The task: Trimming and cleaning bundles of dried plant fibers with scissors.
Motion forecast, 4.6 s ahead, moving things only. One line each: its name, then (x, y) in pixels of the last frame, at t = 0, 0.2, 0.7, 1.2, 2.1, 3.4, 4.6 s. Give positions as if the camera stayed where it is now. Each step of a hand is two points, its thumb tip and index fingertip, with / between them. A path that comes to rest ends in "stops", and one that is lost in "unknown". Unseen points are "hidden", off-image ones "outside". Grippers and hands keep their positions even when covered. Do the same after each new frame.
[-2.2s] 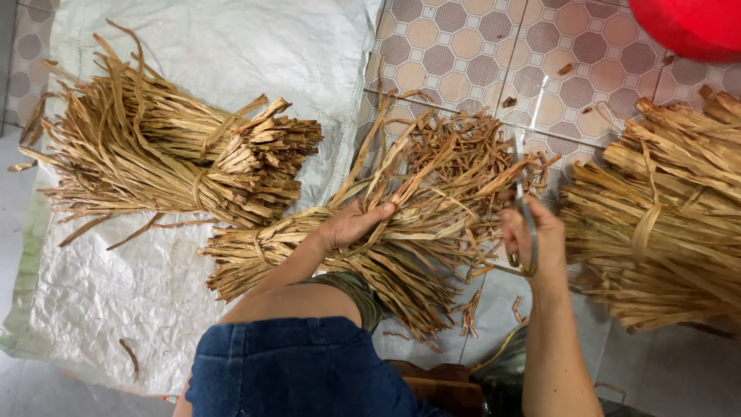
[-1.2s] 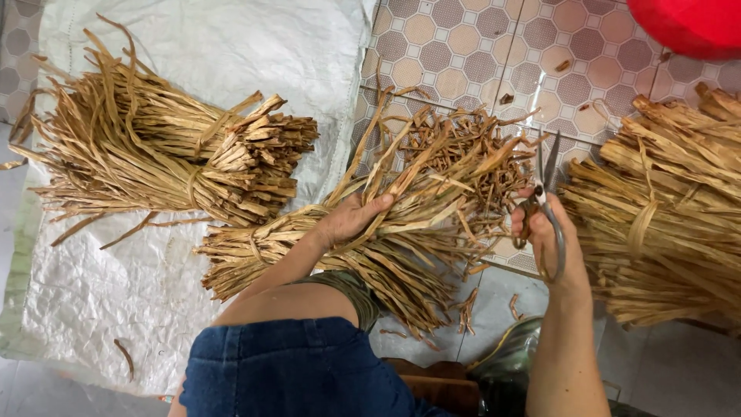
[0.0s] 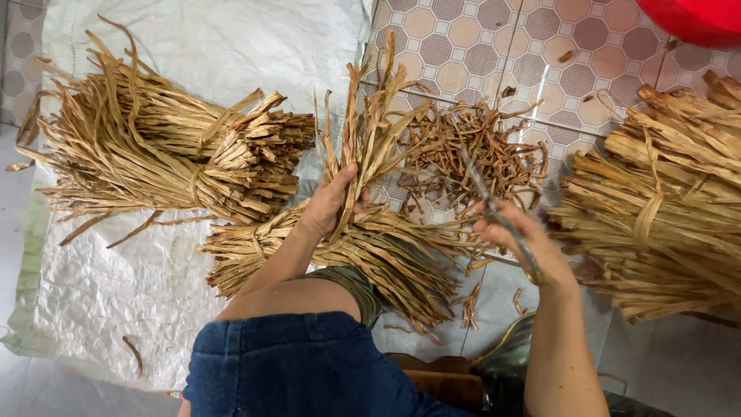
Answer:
metal scissors: (496, 213) (469, 218) (455, 212) (425, 224) (414, 229) (460, 209) (469, 198)
left hand: (355, 165)/(359, 169) (357, 166)/(365, 174) (352, 161)/(365, 172) (362, 168)/(374, 178) (390, 195)/(387, 187) (372, 152)/(388, 163) (395, 181)/(402, 177)
right hand: (488, 224)/(482, 207) (456, 234)/(453, 212) (448, 230)/(438, 215) (416, 238)/(412, 228) (408, 244)/(416, 221) (446, 230)/(451, 205) (454, 211)/(461, 192)

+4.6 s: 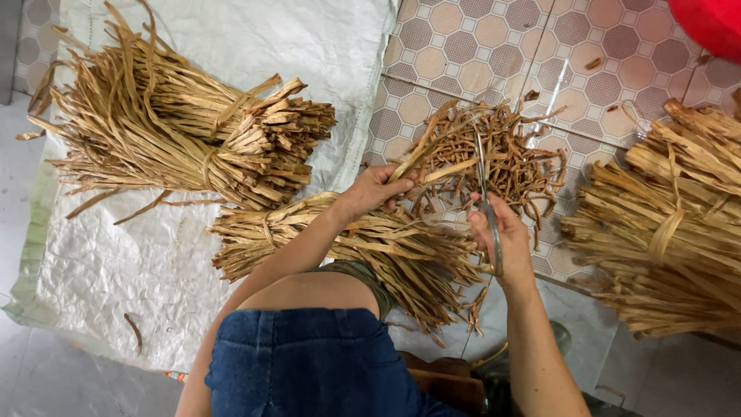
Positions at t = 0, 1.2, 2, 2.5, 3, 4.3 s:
metal scissors: (485, 203) (505, 200) (480, 210) (473, 232) (531, 213) (501, 290)
tied bundle of dried plant fibers: (347, 240) (347, 239) (347, 240) (351, 236) (366, 223) outside
left hand: (411, 181)/(418, 178) (410, 199)/(413, 203) (420, 210)/(424, 197) (423, 195)/(424, 195) (343, 233)/(341, 172) outside
right hand: (470, 214)/(476, 196) (496, 207)/(489, 194) (468, 223)/(474, 206) (461, 223)/(463, 209) (519, 208)/(519, 209) (576, 254)/(575, 230)

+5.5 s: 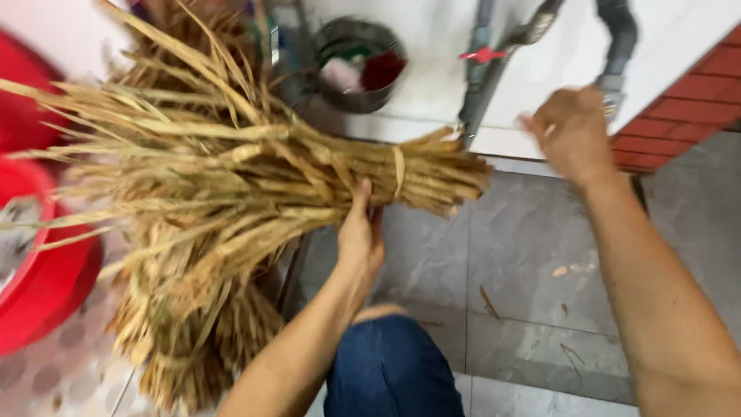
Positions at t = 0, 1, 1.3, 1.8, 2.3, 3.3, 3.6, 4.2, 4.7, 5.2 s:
tied bundle of dried plant fibers: (301, 171) (492, 220) (504, 223) (517, 206) (536, 205) (521, 222) (516, 231) (510, 248) (513, 246) (511, 239)
left hand: (365, 184)/(360, 177) (472, 258)/(477, 253) (466, 224)/(458, 204) (544, 211)/(503, 172) (539, 213)/(515, 156) (525, 223)/(517, 191) (544, 201)/(509, 165) (539, 243)/(512, 183) (539, 235)/(527, 185) (540, 225)/(532, 182)
right hand: (524, 126)/(544, 132) (567, 189)/(592, 186) (567, 190)/(596, 180) (565, 178)/(587, 157) (541, 217)/(550, 215) (547, 235)/(553, 222) (532, 255)/(534, 231) (570, 184)/(561, 177) (570, 161)/(592, 126) (547, 183)/(553, 162)

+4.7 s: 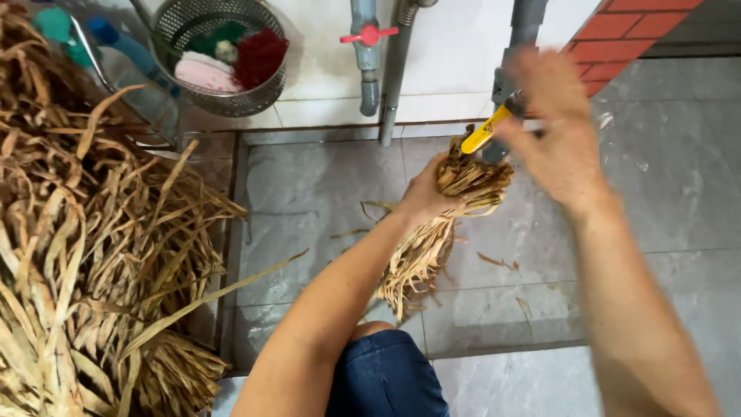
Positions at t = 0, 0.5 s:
right hand: (499, 131)/(519, 84) (477, 160)/(480, 132)

